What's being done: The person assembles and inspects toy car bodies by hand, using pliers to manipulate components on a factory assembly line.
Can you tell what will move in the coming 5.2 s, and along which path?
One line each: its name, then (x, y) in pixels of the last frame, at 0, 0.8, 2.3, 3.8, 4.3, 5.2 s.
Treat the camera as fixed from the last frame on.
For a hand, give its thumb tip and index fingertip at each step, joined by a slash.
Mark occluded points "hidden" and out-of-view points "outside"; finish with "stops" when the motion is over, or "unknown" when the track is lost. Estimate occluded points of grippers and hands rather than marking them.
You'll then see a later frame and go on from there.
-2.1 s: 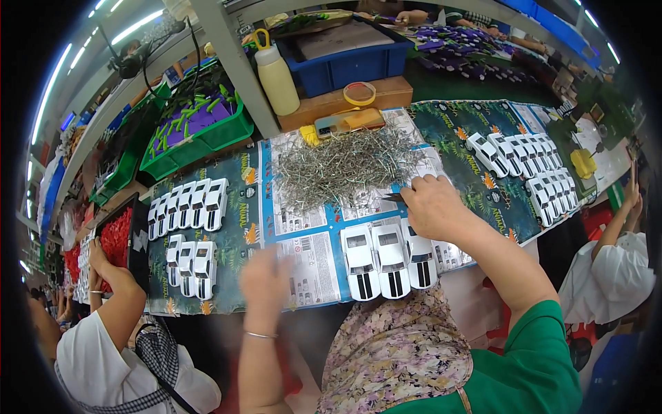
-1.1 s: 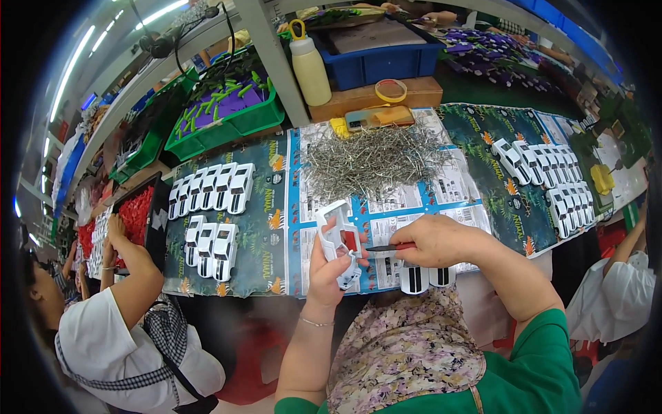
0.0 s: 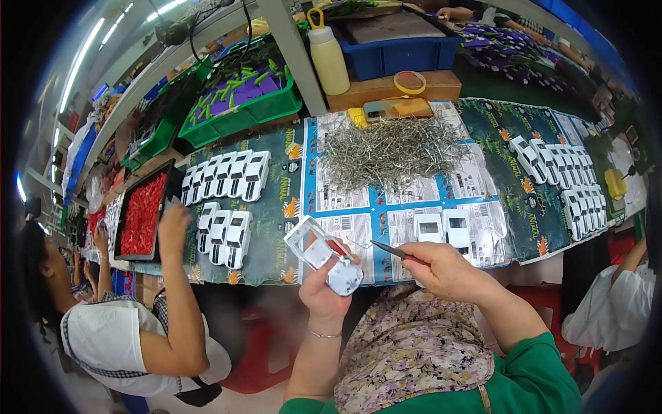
red-handled pliers: (397, 253) (391, 269) (388, 266) (379, 264) (372, 263) (424, 195)
white toy car body: (324, 256) (323, 253) hidden (344, 248) (342, 247) (245, 234)
thin metal wire spring: (361, 244) (357, 263) (356, 259) (360, 260) (357, 260) hidden
left hand: (324, 262)/(320, 225) (310, 269)/(304, 230) unknown
right hand: (406, 265)/(401, 259) (400, 283)/(398, 270) (400, 279)/(394, 265) (407, 274)/(402, 262) (400, 269)/(400, 261) (438, 208)/(439, 199)

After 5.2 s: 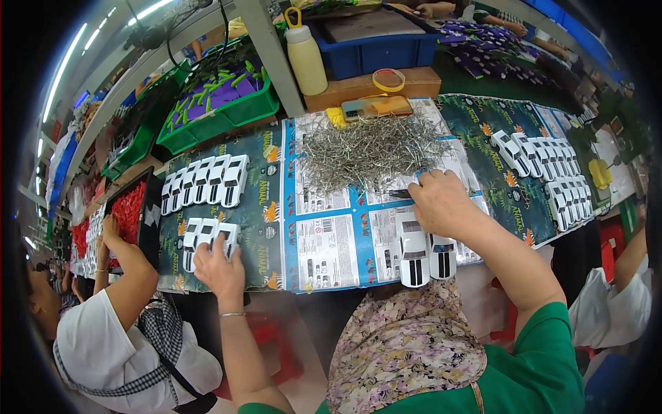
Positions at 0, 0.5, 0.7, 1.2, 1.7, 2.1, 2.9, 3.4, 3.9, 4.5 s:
red-handled pliers: (403, 194) (396, 199) (379, 220) (381, 252) (394, 255) (442, 232) (391, 271) (367, 278) stops
white toy car body: (224, 242) (199, 251) stops
white toy car body: (413, 248) (413, 248) (413, 248) (413, 248) (413, 248) (414, 235) (312, 256) (295, 259) stops
thin metal wire spring: hidden hidden hidden (346, 241) (364, 248) (408, 211) (357, 264) (333, 272) stops
left hand: (235, 254)/(219, 238) (261, 231)/(259, 221) (337, 224)/(335, 215) (330, 235)/(331, 238) (349, 248)/(350, 253) (424, 263)/(423, 242) (292, 260)/(302, 231) (278, 276)/(279, 238) stops
right hand: (418, 206)/(419, 197) (418, 203)/(416, 200) (408, 224)/(395, 212) (391, 266)/(388, 250) (402, 271)/(394, 255) (446, 249)/(440, 232) (400, 285)/(393, 269) (379, 291)/(373, 276) stops

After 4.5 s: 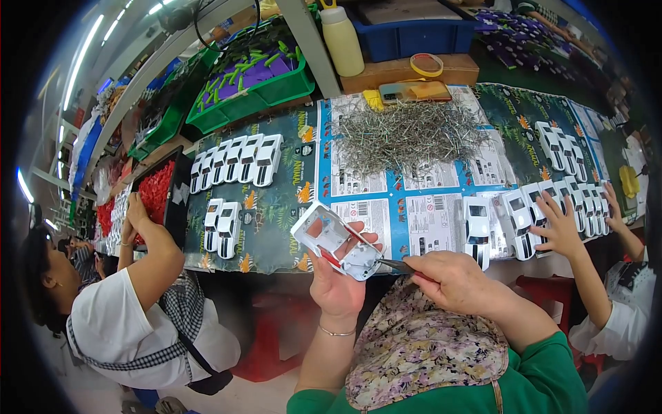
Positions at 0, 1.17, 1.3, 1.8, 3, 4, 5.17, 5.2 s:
red-handled pliers: (403, 267) (405, 266) (405, 265) (402, 269) (394, 267) (384, 261) stops
left hand: (314, 258)/(317, 217) (316, 257)/(320, 220) (318, 258)/(320, 220) (318, 258)/(320, 219) (359, 263)/(323, 224) (363, 263)/(331, 223) stops
right hand: (416, 281)/(410, 266) (420, 280)/(416, 264) (420, 280)/(416, 264) (416, 282)/(410, 267) (415, 284)/(408, 263) (415, 269)/(416, 259) stops

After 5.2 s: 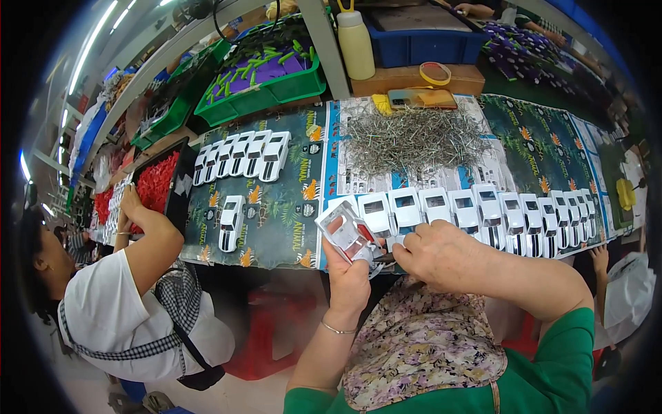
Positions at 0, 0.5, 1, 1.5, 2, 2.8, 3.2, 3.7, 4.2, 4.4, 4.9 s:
red-handled pliers: (387, 258) (440, 196) (432, 177) (446, 194) (418, 229) (422, 259) (424, 261) (410, 275) stops
white toy car body: (351, 235) (266, 213) (254, 223) stops
white toy car body: (343, 203) (343, 203) (347, 223) (335, 226) (367, 229) (374, 258) (377, 259) (352, 238) stops
thin metal wire spring: hidden hidden hidden (416, 181) (408, 205) (392, 247) (393, 250) (376, 265) stops
left hand: (367, 258)/(340, 218) (277, 231)/(254, 208) (356, 231)/(340, 209) (316, 219)/(334, 198) (345, 220)/(364, 199) (363, 279)/(362, 229) (364, 279)/(363, 230) (319, 254)/(322, 216) (314, 260)/(322, 219) (314, 259)/(320, 219) (358, 261)/(331, 217)
right hand: (418, 266)/(417, 256) (453, 212)/(448, 200) (448, 189)/(446, 182) (453, 203)/(451, 196) (455, 241)/(437, 222) (433, 273)/(427, 266) (434, 275)/(428, 266) (419, 291)/(413, 278) stops

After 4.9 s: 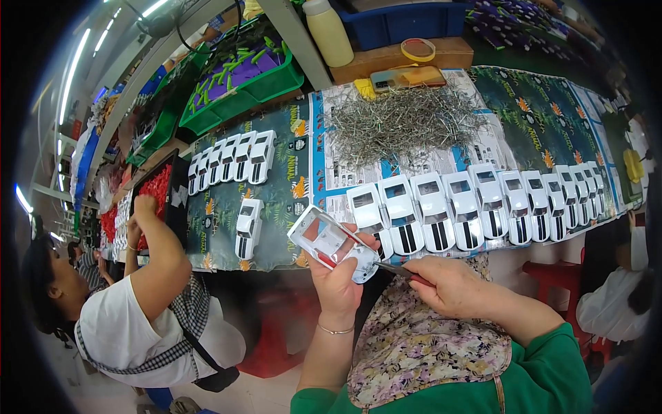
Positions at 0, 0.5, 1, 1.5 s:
red-handled pliers: (403, 271) (400, 269) (387, 259) (384, 257)
right hand: (414, 287)/(409, 272) (410, 285)/(408, 269) (416, 275)/(412, 260) (417, 272)/(406, 253)

